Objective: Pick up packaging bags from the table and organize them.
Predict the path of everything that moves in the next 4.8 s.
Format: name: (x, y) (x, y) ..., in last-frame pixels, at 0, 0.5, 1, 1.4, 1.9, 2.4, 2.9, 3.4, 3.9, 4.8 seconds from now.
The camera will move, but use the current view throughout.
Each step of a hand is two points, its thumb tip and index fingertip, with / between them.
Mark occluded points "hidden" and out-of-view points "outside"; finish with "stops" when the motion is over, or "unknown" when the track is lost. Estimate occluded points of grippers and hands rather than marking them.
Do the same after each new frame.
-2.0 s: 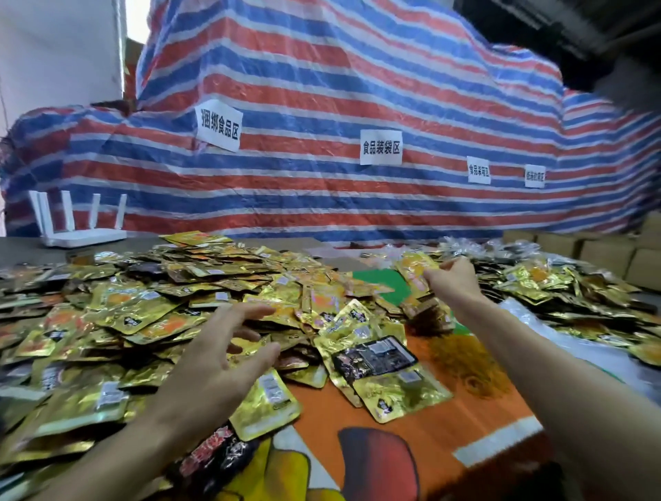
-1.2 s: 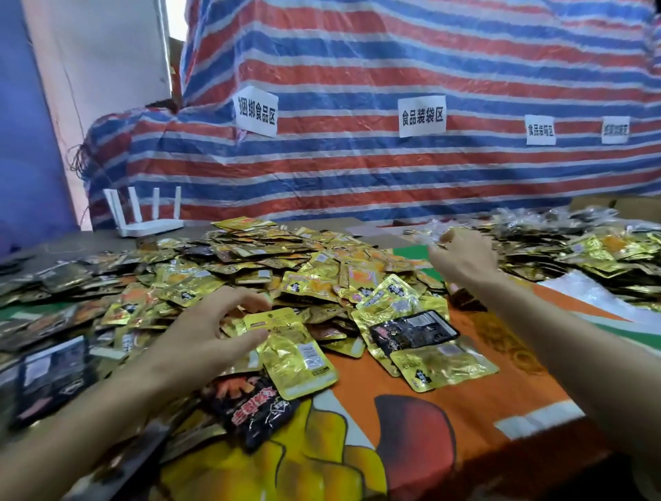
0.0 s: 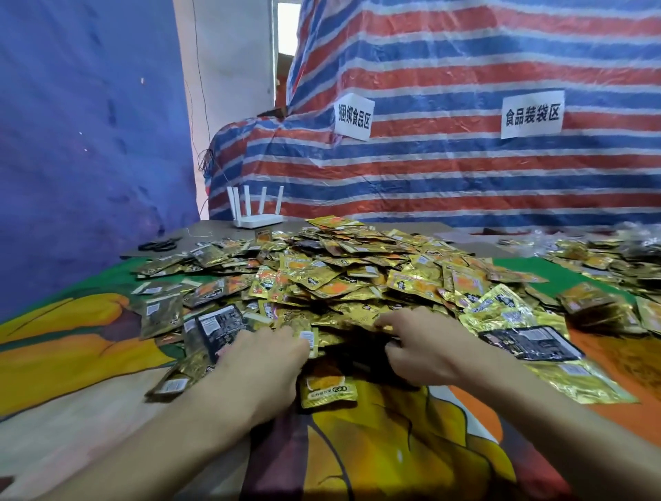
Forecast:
stack of orange-gold snack packets: (346, 346) (321, 278) (341, 286) (347, 285) (355, 283) (351, 277) (364, 287) (365, 300) (364, 316) (415, 300)
left hand: (298, 356)/(297, 348) (270, 256)/(273, 270) (324, 281)/(305, 267) (327, 277)/(306, 262) (332, 272)/(337, 259) (286, 268)/(276, 254) (353, 297)/(347, 253) (376, 324)/(357, 291) (387, 356)/(396, 324) (443, 320)/(445, 312)
right hand: (386, 342)/(377, 333) (397, 275)/(391, 279) (347, 285)/(357, 269) (360, 282)/(356, 268) (352, 287)/(359, 265) (398, 275)/(404, 264) (389, 275)/(370, 267) (372, 276)/(366, 275) (388, 272)/(370, 299) outside

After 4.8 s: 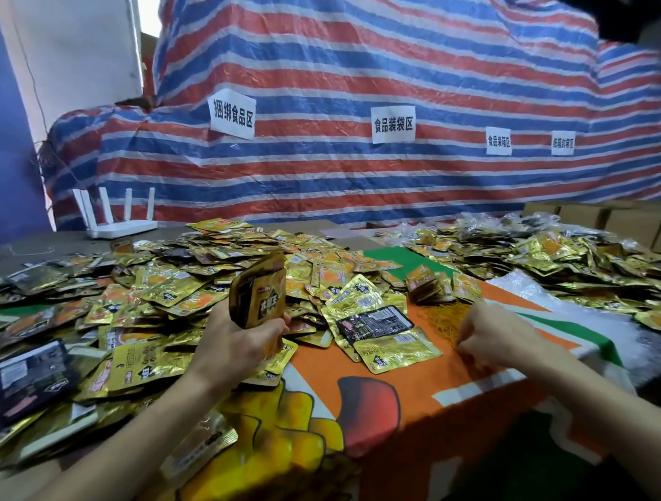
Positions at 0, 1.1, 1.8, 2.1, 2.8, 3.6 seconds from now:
stack of orange-gold snack packets: (259, 305) (224, 315) (196, 331) (146, 339) (127, 343) (105, 320)
left hand: (285, 320)/(288, 311) (251, 323)/(258, 314) (226, 334)/(244, 334) (192, 342)/(211, 335) (181, 337)/(208, 322) (155, 299)/(181, 302)
right hand: (466, 345)/(462, 351) (455, 314)/(456, 314) (241, 316)/(248, 318) (204, 324)/(212, 331) (226, 302)/(211, 273) (151, 348)/(176, 292)

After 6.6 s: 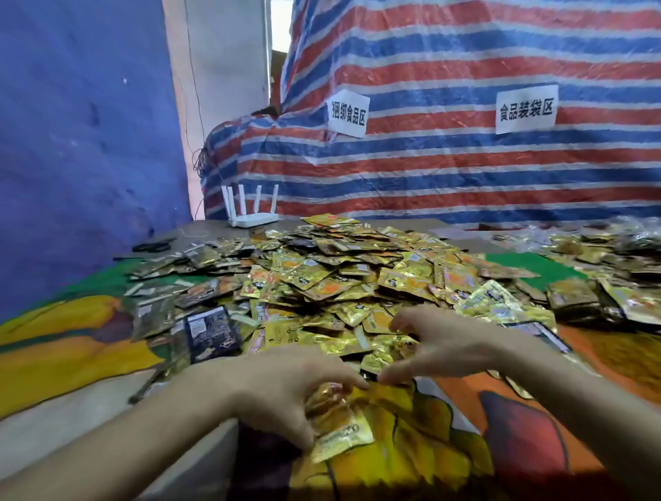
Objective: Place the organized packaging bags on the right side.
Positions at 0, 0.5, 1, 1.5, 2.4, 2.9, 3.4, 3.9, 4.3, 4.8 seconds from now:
stack of black and gold snack packets: (346, 398) (334, 361) (354, 343) (366, 332) (357, 327) (344, 278) (328, 295) (326, 314) (326, 322) (323, 326)
left hand: (323, 417)/(367, 373) (327, 348)/(320, 341) (320, 358)/(332, 330) (330, 374)/(339, 315) (325, 369)/(323, 313) (297, 280)/(305, 267) (311, 292)/(308, 280) (308, 296)/(303, 275) (320, 299)/(334, 292) (348, 338)/(345, 288)
right hand: (373, 377)/(383, 329) (397, 374)/(384, 349) (412, 314)/(405, 309) (388, 299)/(398, 284) (394, 318)/(405, 288) (398, 268)/(405, 253) (348, 277)/(345, 288) (343, 319)/(342, 282) (345, 309)/(338, 291) (351, 274)/(321, 274)

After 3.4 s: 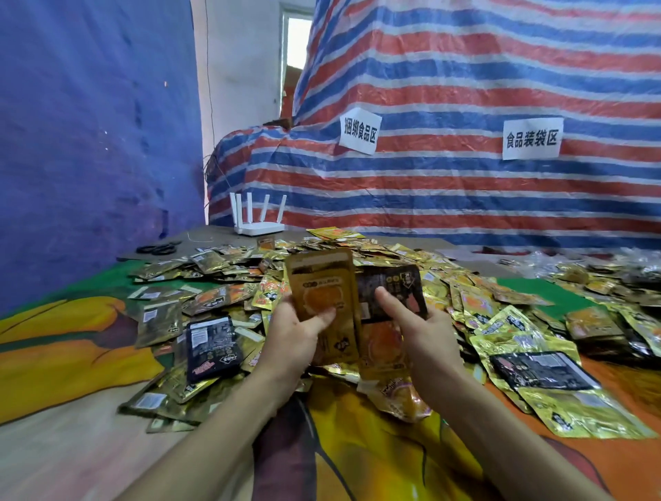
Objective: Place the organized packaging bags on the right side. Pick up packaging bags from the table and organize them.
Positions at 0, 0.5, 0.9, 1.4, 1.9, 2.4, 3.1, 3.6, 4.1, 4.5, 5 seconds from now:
stack of black and gold snack packets: (353, 312) (352, 333) (356, 342) (352, 346) (365, 335) (365, 339) (354, 338) stops
left hand: (332, 308)/(329, 294) (330, 312)/(327, 289) (357, 318)/(363, 310) (377, 361)/(371, 306) (378, 338)/(387, 322) (375, 360)/(387, 329) (371, 356)/(377, 317) (370, 357)/(375, 326) (372, 360)/(379, 324) (374, 362)/(380, 328) (375, 361)/(381, 322)
right hand: (375, 294)/(371, 306) (367, 339)/(368, 299) (368, 328)/(362, 308) (380, 291)/(347, 290) (391, 300)/(381, 297) outside outside outside outside (615, 374)/(612, 359) (617, 362)/(628, 360)

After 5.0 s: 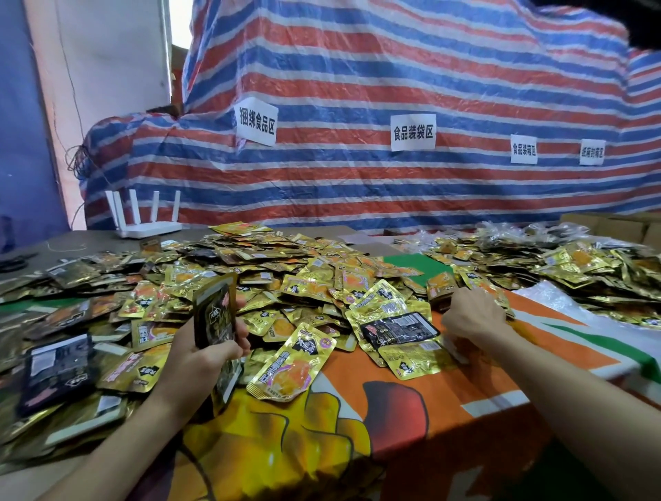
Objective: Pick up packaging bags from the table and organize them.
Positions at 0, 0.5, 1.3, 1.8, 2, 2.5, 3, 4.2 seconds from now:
stack of black and gold snack packets: (217, 333) (216, 334) (202, 326) (182, 344) (175, 345) (160, 328) (161, 315) (373, 265)
left hand: (241, 350)/(250, 312) (240, 351)/(252, 315) (221, 334)/(240, 308) (200, 350)/(230, 311) (191, 337)/(217, 301) (183, 317)/(194, 302) (181, 298)/(202, 285) (322, 288)/(299, 274)
right hand: (451, 313)/(456, 310) (453, 300)/(458, 306) (269, 294)/(271, 299) (244, 314)/(244, 324) (253, 307)/(250, 319) (238, 314)/(245, 277) (158, 358)/(180, 294) (369, 271)/(379, 265)

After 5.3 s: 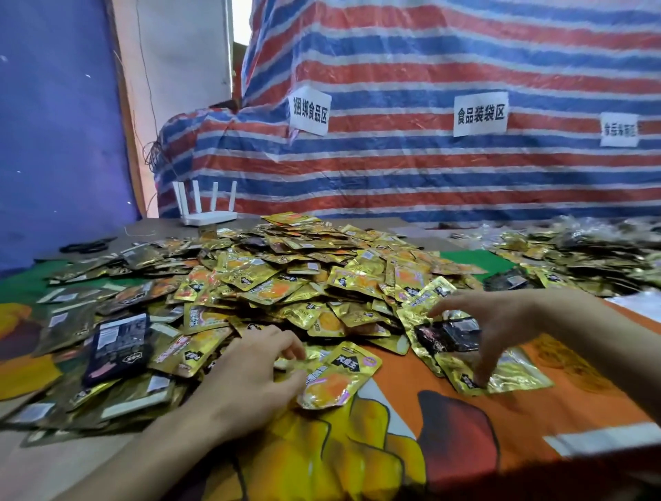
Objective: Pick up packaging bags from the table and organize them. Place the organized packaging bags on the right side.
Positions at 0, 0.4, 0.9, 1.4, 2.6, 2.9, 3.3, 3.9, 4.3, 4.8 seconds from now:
stack of yellow-gold snack packets: (465, 341) (466, 341) (469, 338) (436, 322) (249, 308) (254, 316) (258, 318) (233, 327) (234, 329) (234, 334)
left hand: (313, 367)/(309, 359) (383, 363)/(381, 356) (435, 364)/(402, 338) (403, 333)/(387, 319) (258, 317)/(254, 284) (288, 335)/(257, 316) (281, 336)/(268, 301) (266, 322)/(264, 307) (263, 329)/(265, 312) (256, 328)/(266, 298)
right hand: (474, 385)/(422, 318) (471, 385)/(429, 309) (455, 363)/(444, 313) (436, 310)/(432, 297) (280, 272)/(250, 281) (275, 264)/(255, 298) (285, 275)/(274, 286) (556, 365)/(540, 357) (532, 335)/(521, 338) (464, 290)/(463, 299)

